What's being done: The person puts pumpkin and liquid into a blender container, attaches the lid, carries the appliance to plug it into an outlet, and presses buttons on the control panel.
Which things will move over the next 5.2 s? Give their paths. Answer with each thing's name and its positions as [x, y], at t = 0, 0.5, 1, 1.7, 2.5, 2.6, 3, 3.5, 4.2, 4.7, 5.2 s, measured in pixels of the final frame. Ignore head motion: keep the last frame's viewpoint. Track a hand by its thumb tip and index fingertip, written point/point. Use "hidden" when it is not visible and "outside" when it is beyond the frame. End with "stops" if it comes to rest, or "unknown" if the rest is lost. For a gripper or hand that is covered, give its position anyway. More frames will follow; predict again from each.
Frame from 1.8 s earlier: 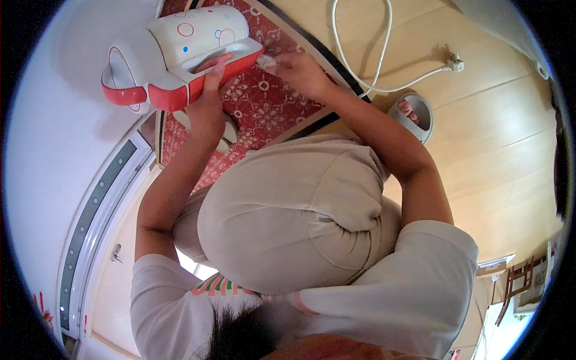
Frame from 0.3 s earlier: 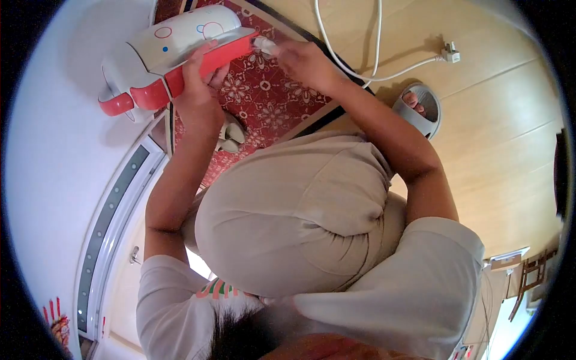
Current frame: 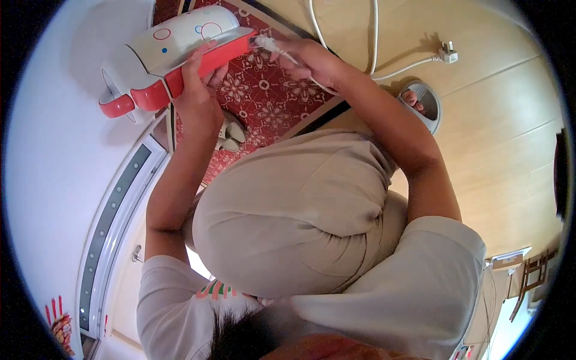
white and red blender: [174, 61] [177, 62] [176, 64] [174, 61] [160, 54] [159, 55] [158, 56] [154, 70] [136, 113] stops
white power cord with plug: [375, 43] [375, 40] [379, 27] [378, 9] outside outside outside outside outside outside outside
left hand: [196, 56]/[205, 45] [209, 55]/[210, 46] [227, 53]/[221, 43] [140, 81]/[135, 91] [137, 86]/[128, 98] [136, 87]/[128, 99] [137, 84]/[130, 94] [141, 74]/[136, 88] [131, 108]/[130, 107] [135, 103]/[136, 111] [133, 101]/[133, 111]
right hand: [277, 43]/[272, 57] [264, 39]/[262, 54] [278, 46]/[286, 48] [290, 51]/[281, 46] [281, 42]/[283, 39] [283, 48]/[285, 45] [282, 46]/[279, 41] [449, 48]/[472, 53] unknown

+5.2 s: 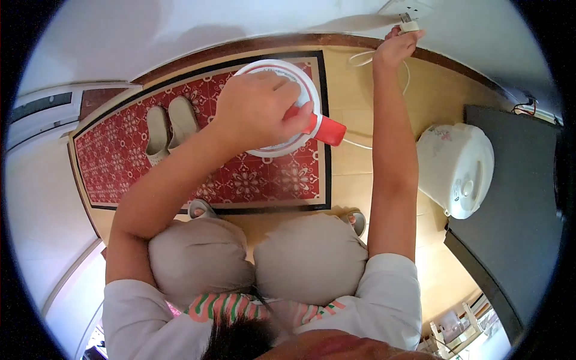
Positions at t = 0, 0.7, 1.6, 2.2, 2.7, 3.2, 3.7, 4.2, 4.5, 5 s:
white and red blender: [275, 108] [280, 103] [263, 108] [274, 114] [272, 120] [269, 123] stops
white power cord with plug: [407, 69] [409, 66] [402, 66] [390, 73] stops
left hand: [303, 106]/[282, 105] [305, 104]/[287, 102] [218, 99]/[245, 71] [212, 106]/[239, 82] [204, 124]/[226, 94] [203, 124]/[223, 85] [206, 123]/[220, 87] [228, 141]/[217, 89] [234, 137]/[217, 88] [235, 134]/[218, 88]
right hand: [422, 35]/[403, 25] [409, 19]/[408, 26] [426, 10]/[427, 12] [349, 112]/[336, 105] [355, 91]/[331, 91] [343, 94]/[323, 94] [351, 90]/[328, 87] stops

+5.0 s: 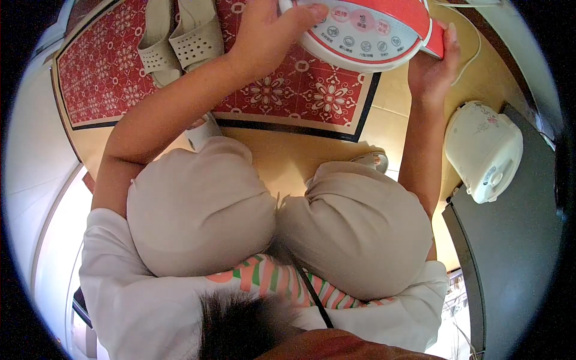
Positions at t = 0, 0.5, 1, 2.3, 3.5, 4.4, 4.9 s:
left hand: [327, 7]/outside [320, 5]/outside [315, 3]/outside [310, 3]/outside [321, 7]/outside [326, 15]/outside [320, 19]/outside

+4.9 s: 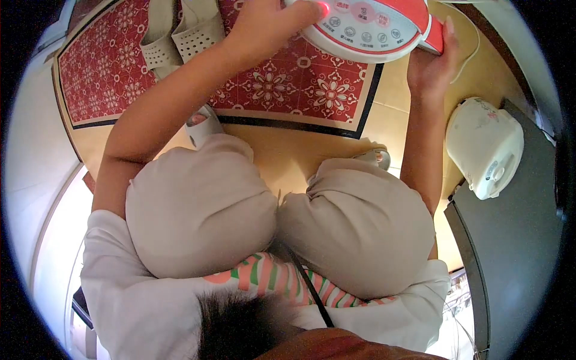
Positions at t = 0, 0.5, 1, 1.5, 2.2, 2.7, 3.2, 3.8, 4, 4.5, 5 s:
left hand: [324, 10]/outside [356, 4]/outside [313, 5]/outside [314, 8]/outside [320, 9]/outside outside [350, 2]/outside [349, 1]/outside [354, 0]/outside [350, 1]/outside [348, 1]/outside

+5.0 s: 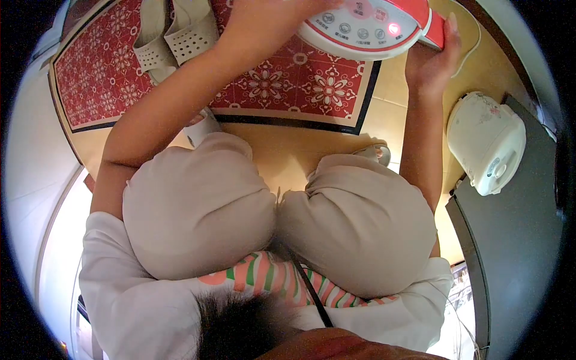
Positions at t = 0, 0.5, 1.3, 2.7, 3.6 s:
right hand: [456, 29]/[432, 11] [456, 31]/[431, 11] [458, 31]/[428, 7] [457, 27]/[435, 11] [374, 4]/outside

